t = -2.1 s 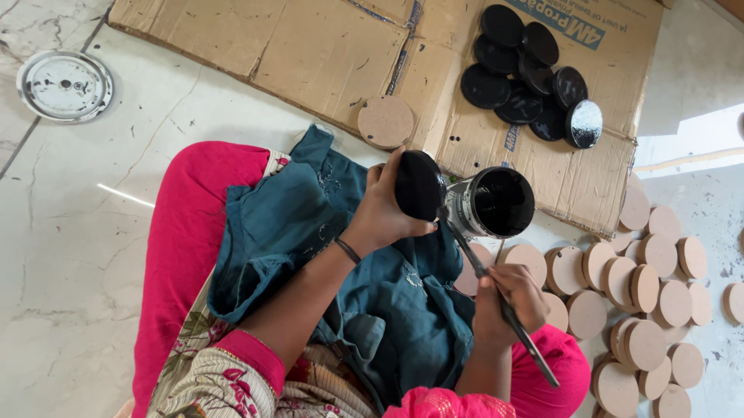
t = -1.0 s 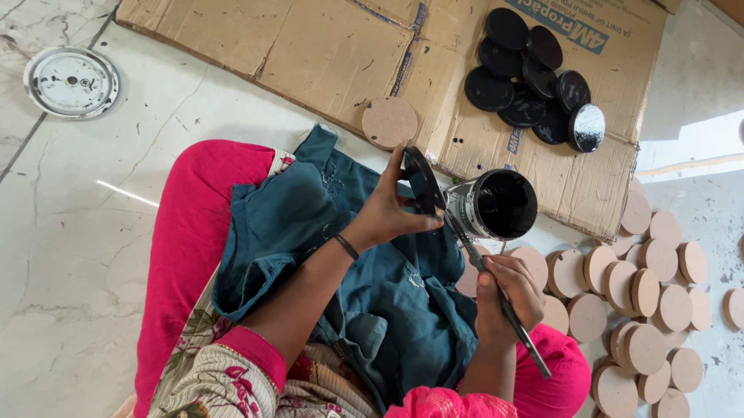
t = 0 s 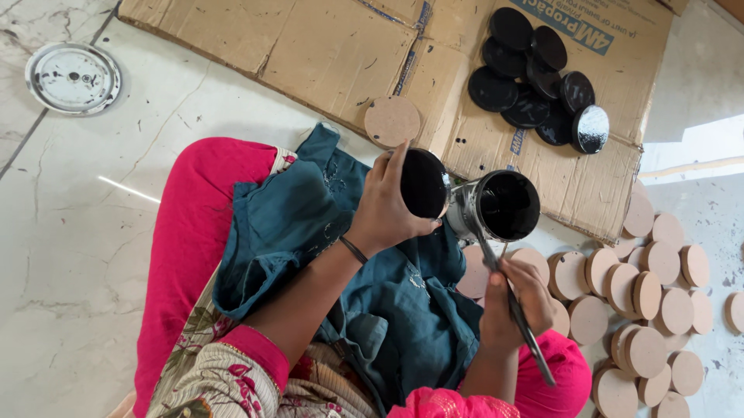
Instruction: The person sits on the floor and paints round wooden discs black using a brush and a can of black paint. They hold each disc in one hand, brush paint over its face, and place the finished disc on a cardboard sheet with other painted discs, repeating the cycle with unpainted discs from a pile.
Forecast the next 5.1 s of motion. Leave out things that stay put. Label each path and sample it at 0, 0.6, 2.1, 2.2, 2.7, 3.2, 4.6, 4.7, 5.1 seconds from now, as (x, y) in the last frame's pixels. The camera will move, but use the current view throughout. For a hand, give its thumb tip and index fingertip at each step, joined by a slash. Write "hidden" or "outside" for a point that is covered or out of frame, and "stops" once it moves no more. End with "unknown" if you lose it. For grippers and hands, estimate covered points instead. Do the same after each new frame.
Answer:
black-handled paintbrush: (509, 290) (474, 270) (493, 273) (481, 272) (484, 273) (482, 271) (493, 274) stops
right hand: (491, 268)/(500, 260) (462, 258)/(475, 251) (482, 263)/(490, 256) (471, 262)/(480, 254) (472, 260)/(480, 252) (470, 259)/(478, 255) (484, 263)/(488, 258) stops

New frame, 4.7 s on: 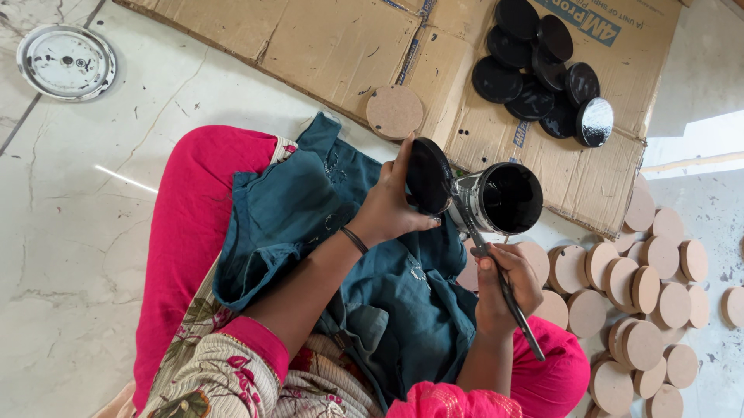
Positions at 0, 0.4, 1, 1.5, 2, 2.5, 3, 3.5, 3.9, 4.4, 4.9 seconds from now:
black painted wooden disc: (429, 176) (428, 183) (421, 172) (422, 176) (426, 178) (427, 177) (430, 179) (424, 175) (426, 175) (414, 168) (420, 170)
left hand: (434, 228)/(404, 135) (434, 228)/(410, 142) (433, 216)/(409, 127) (438, 218)/(405, 132) (436, 225)/(409, 132) (438, 222)/(411, 131) (440, 224)/(413, 132) (440, 221)/(404, 130) (432, 218)/(408, 137) (407, 158)/(397, 140) (412, 156)/(421, 151)
right hand: (486, 257)/(489, 251) (481, 256)/(483, 249) (490, 261)/(497, 257) (480, 253)/(482, 249) (487, 255)/(488, 250) (495, 258)/(503, 248) (491, 254)/(500, 248) (486, 259)/(489, 255) (486, 259)/(490, 257) (468, 258)/(476, 255) (472, 265)/(484, 257)

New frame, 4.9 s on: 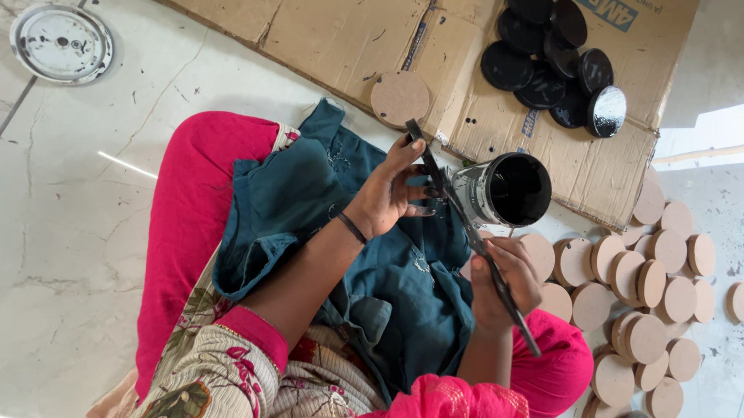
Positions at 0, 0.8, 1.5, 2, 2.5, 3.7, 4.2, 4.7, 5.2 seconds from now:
black painted wooden disc: (425, 159) (428, 204) (430, 211) (429, 193) (429, 199) (434, 182) (435, 190) (437, 194) (435, 196)
black-handled paintbrush: (488, 261) (468, 289) (497, 283) (469, 283) (503, 264) (541, 303) (516, 286) (516, 290) (534, 292)
left hand: (417, 144)/(426, 140) (376, 217)/(437, 191) (379, 230)/(456, 172) (380, 199)/(435, 181) (380, 191)/(431, 195) (392, 170)/(438, 170) (391, 175)/(438, 187) (396, 186)/(443, 182) (386, 195)/(440, 185)
right hand: (476, 257)/(489, 249) (459, 300)/(470, 274) (488, 290)/(498, 264) (472, 291)/(482, 267) (494, 285)/(503, 256) (528, 293)/(531, 278) (515, 286)/(520, 271) (513, 292)/(514, 275) (526, 290)/(531, 275)

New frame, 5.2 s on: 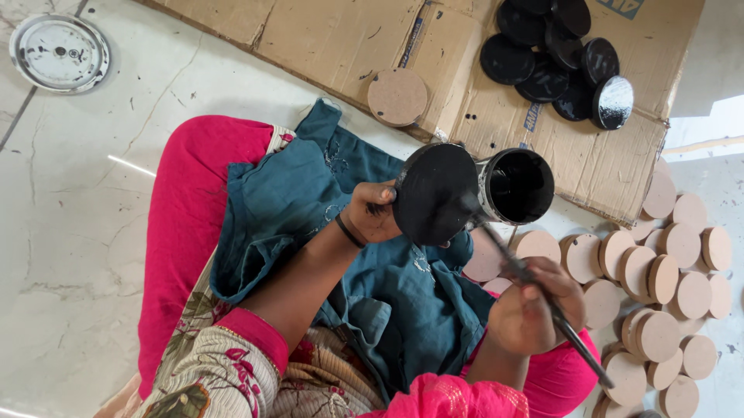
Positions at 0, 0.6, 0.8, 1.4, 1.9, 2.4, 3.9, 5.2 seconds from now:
black painted wooden disc: (436, 194) (437, 209) (438, 208) (438, 208) (437, 205) (436, 194) (444, 182) (446, 181)
black-handled paintbrush: (537, 290) (488, 283) (527, 264) (519, 292) (529, 292) (533, 303) (519, 300) (502, 274)
left hand: (386, 195)/(441, 183) (381, 221)/(446, 175) (381, 221)/(448, 174) (382, 226)/(451, 165) (384, 221)/(444, 170) (387, 212)/(439, 166) (452, 229)/(446, 137) (452, 230)/(432, 138)
right hand: (530, 289)/(534, 273) (489, 288)/(498, 266) (514, 275)/(528, 254) (522, 289)/(525, 276) (520, 283)/(525, 275) (528, 283)/(533, 282) (512, 272)/(519, 275) (480, 258)/(501, 243)

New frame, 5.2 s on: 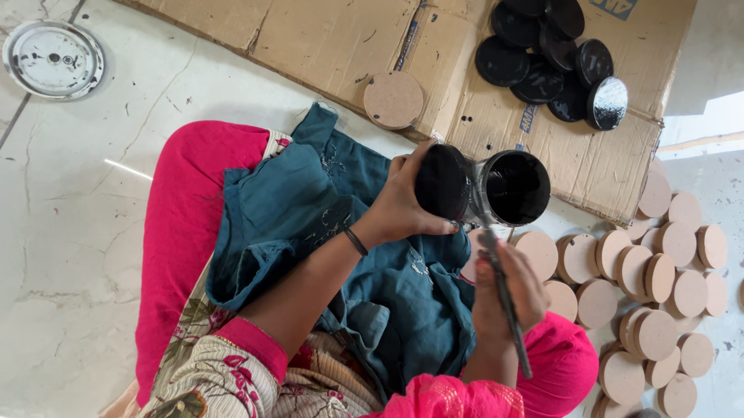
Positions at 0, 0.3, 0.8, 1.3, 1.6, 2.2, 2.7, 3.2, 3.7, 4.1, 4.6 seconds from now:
black painted wooden disc: (443, 182) (433, 175) (434, 173) (446, 185) (436, 180) (428, 166) (426, 166) (434, 198) (431, 209) (438, 222) (452, 205)
black-handled paintbrush: (500, 275) (508, 283) (526, 288) (506, 274) (500, 281) (503, 282) (517, 285) (548, 281) (504, 295) (491, 291) (581, 289)
left hand: (450, 232)/(429, 140) (447, 220)/(417, 132) (449, 218)/(416, 135) (433, 171)/(432, 147) (427, 165)/(422, 145) (416, 155)/(417, 145) (396, 144)/(423, 147) (388, 170)/(419, 182) (382, 187)/(420, 191) (385, 213)/(456, 181) (440, 250)/(458, 148)
right hand: (478, 260)/(499, 244) (484, 270)/(498, 257) (506, 265)/(519, 263) (488, 259)/(500, 253) (478, 262)/(493, 257) (482, 264)/(503, 257) (490, 266)/(511, 261) (547, 291)/(548, 269) (483, 294)/(499, 276) (470, 301)/(489, 277) (585, 284)/(582, 273)

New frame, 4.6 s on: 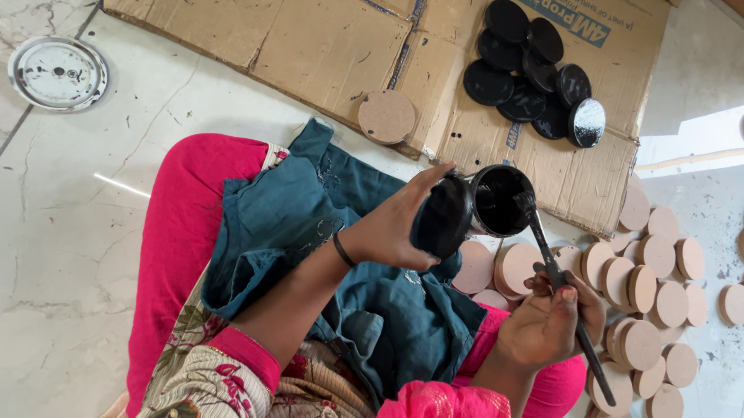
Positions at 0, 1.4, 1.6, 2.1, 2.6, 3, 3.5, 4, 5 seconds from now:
black painted wooden disc: (443, 217) (439, 211) (439, 208) (416, 174) (413, 172) (413, 170) (428, 159) (443, 113) (466, 109)
black-handled paintbrush: (567, 298) (534, 313) (517, 289) (503, 293) (497, 293) (528, 291) (615, 296) (565, 276) (593, 282)
left hand: (432, 261)/(449, 163) (427, 247)/(457, 188) (425, 245)/(452, 186) (409, 185)/(384, 140) (383, 160)/(409, 160) (375, 160)/(408, 154) (435, 198)/(409, 111) (437, 144)/(471, 84) (467, 117)/(471, 81)
right hand: (571, 294)/(568, 283) (524, 280)/(524, 281) (507, 268)/(510, 266) (489, 278)/(498, 268) (480, 284)/(494, 273) (523, 277)/(528, 273) (618, 282)/(616, 283) (573, 267)/(568, 264) (608, 290)/(597, 271)

